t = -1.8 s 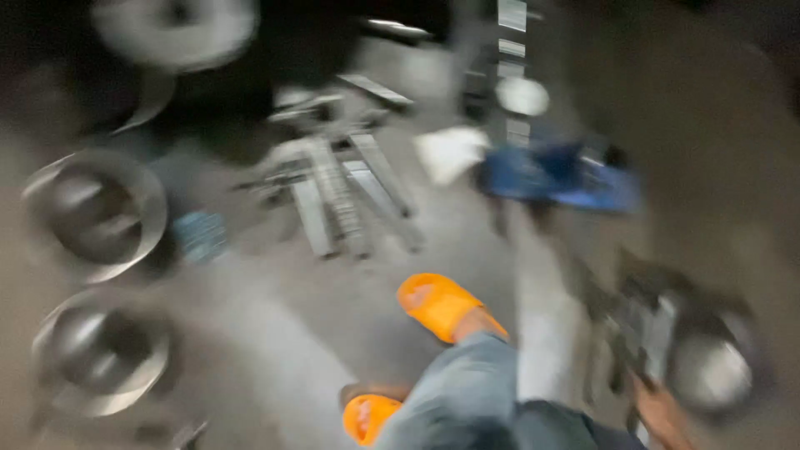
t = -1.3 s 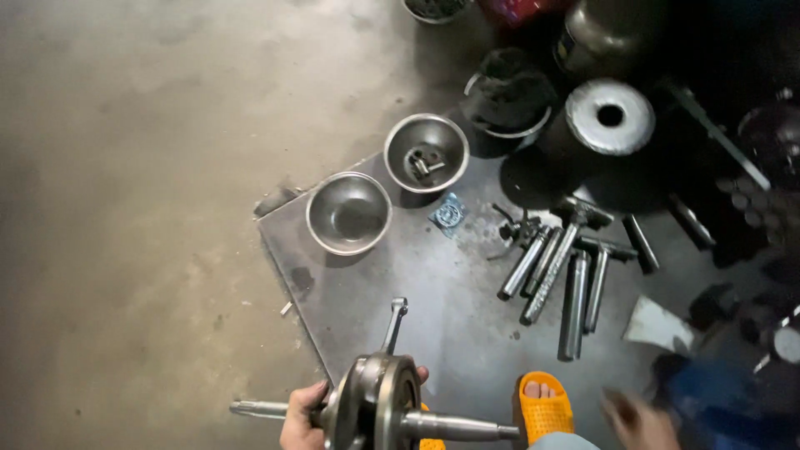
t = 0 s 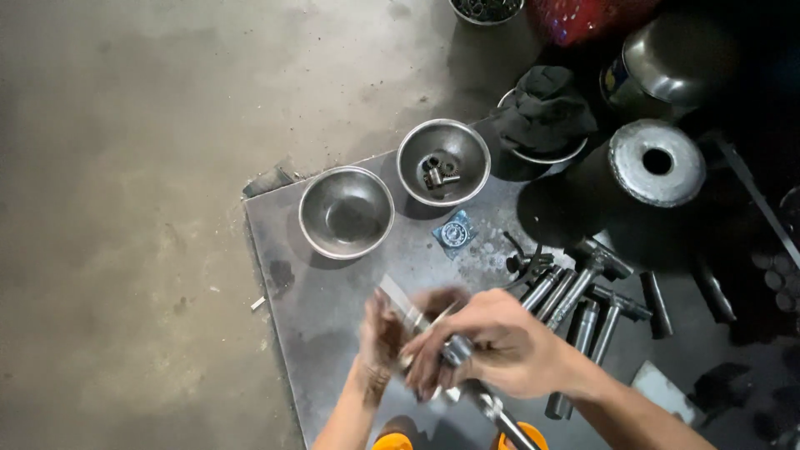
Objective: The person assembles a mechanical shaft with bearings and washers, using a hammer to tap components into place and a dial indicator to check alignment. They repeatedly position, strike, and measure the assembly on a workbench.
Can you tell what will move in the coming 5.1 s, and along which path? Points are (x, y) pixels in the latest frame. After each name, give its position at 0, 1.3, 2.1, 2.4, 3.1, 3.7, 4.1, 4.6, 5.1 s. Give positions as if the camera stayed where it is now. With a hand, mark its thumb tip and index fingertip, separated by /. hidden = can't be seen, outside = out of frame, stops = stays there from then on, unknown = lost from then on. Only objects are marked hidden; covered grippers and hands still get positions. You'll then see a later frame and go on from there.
crankshaft with connecting rod and bearing: (431, 350) (303, 290) (438, 365) (442, 359) outside (524, 434) (495, 407) (492, 397) (495, 398)
small steel sprocket gear: hidden (611, 162) (516, 352) (523, 352) (533, 413) outside (499, 423) (496, 413) (501, 416)
left hand: (369, 294)/(432, 293) (241, 281)/(296, 242) (361, 339)/(423, 293) (381, 330)/(433, 293) (535, 353)/(593, 391) (524, 441)/(488, 383) outside/(461, 369) (511, 436)/(452, 363) (508, 445)/(461, 357)
right hand: (432, 358)/(425, 363) (607, 183)/(599, 158) (510, 385)/(515, 327) (505, 378)/(518, 332) outside (511, 334)/(497, 338) (465, 312)/(458, 324) (464, 306)/(455, 317) (483, 306)/(469, 313)

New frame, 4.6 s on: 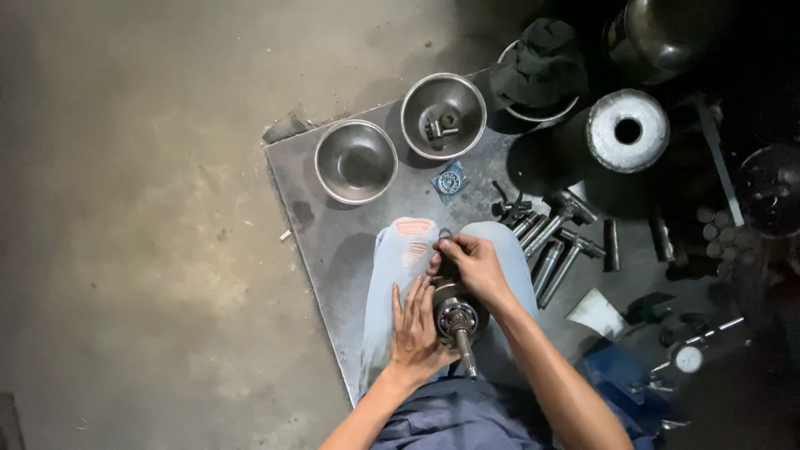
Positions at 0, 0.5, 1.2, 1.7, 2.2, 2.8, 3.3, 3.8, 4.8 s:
left hand: (470, 340)/(428, 286) (466, 346)/(436, 283) (461, 344)/(442, 294) stops
right hand: (442, 242)/(434, 251) (458, 243)/(446, 248) (492, 265)/(491, 254) (476, 353)/(488, 322) (460, 341)/(475, 315) (461, 338)/(473, 314) stops

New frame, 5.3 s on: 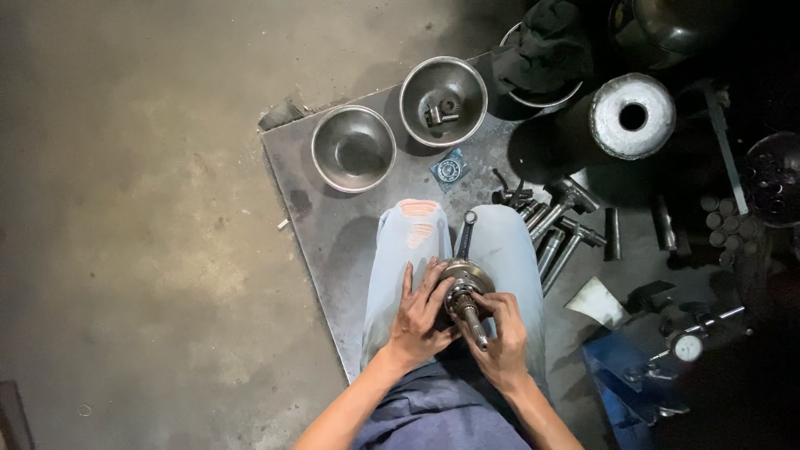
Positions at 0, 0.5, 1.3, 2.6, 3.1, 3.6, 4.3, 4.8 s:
crankshaft with connecting rod and bearing: (462, 290) (463, 290) (461, 290) (463, 289) (463, 290) (463, 291) (466, 284) (473, 276)
small steel sprocket gear: (465, 304) (465, 306) (464, 308) (464, 307) (464, 306) (464, 305) (467, 291) (472, 285)
left hand: (461, 323)/(448, 277) (463, 325)/(449, 278) (461, 330)/(449, 278) (466, 330)/(448, 280) (466, 330)/(448, 280) (464, 329)/(447, 281) (465, 319)/(456, 276) (463, 297)/(472, 275)
right hand: (460, 318)/(477, 294) (464, 318)/(477, 303) (463, 319)/(475, 301) (463, 319)/(478, 303) (461, 318)/(477, 303) (461, 317)/(477, 303) (456, 312)/(481, 290) (463, 300)/(484, 290)

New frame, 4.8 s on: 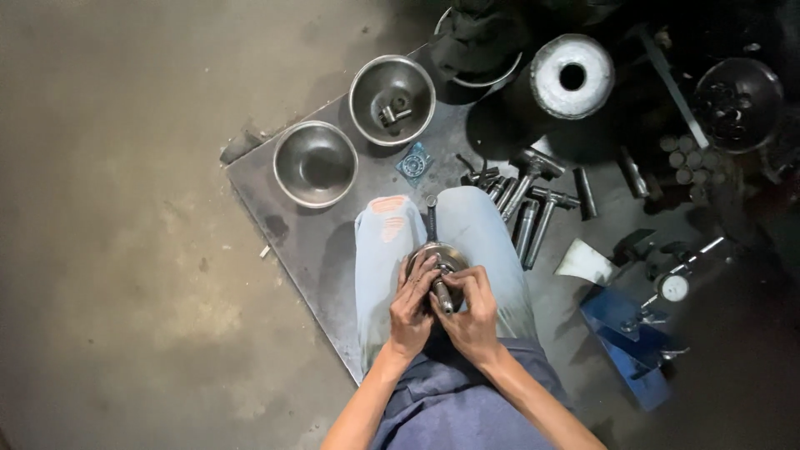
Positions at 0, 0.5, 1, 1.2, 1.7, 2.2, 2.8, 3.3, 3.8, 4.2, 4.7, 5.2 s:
crankshaft with connecting rod and bearing: (438, 269) (450, 268) (457, 272) (457, 273) (438, 267) stops
small steel sprocket gear: (439, 278) (449, 277) (458, 277) (457, 277) hidden hidden hidden hidden hidden hidden hidden hidden
long steel driver tube: (525, 230) (525, 230) (536, 228) (529, 238) (529, 266) (382, 334) (441, 288) (440, 291) (436, 297) (441, 327) (456, 329) (485, 310)
small T-shaped steel hammer: (544, 222) (544, 222) (544, 222) (544, 222) (544, 222) (544, 222) (544, 222) (544, 222) (544, 222) (544, 222) (602, 252) hidden
left hand: (434, 291)/(436, 268) (442, 288)/(447, 266) (450, 293)/(454, 266) (447, 292)/(449, 264) (557, 301)/(521, 250) (449, 312)/(443, 326) (485, 271)/(469, 281) (480, 269)/(469, 279) (473, 273)/(462, 283) (480, 307)/(468, 316) (493, 300)/(469, 306) (482, 288)/(462, 294)
right hand: (433, 293)/(450, 279) (451, 297)/(464, 276) (529, 242)/(538, 241) (522, 240)/(537, 238) (631, 242)/(618, 224) (563, 154)/(575, 110) (567, 161)/(578, 114) (566, 164)/(579, 114) (555, 158)/(570, 110) (536, 209)/(559, 208) (582, 257)/(585, 256) (563, 411)/(537, 317)

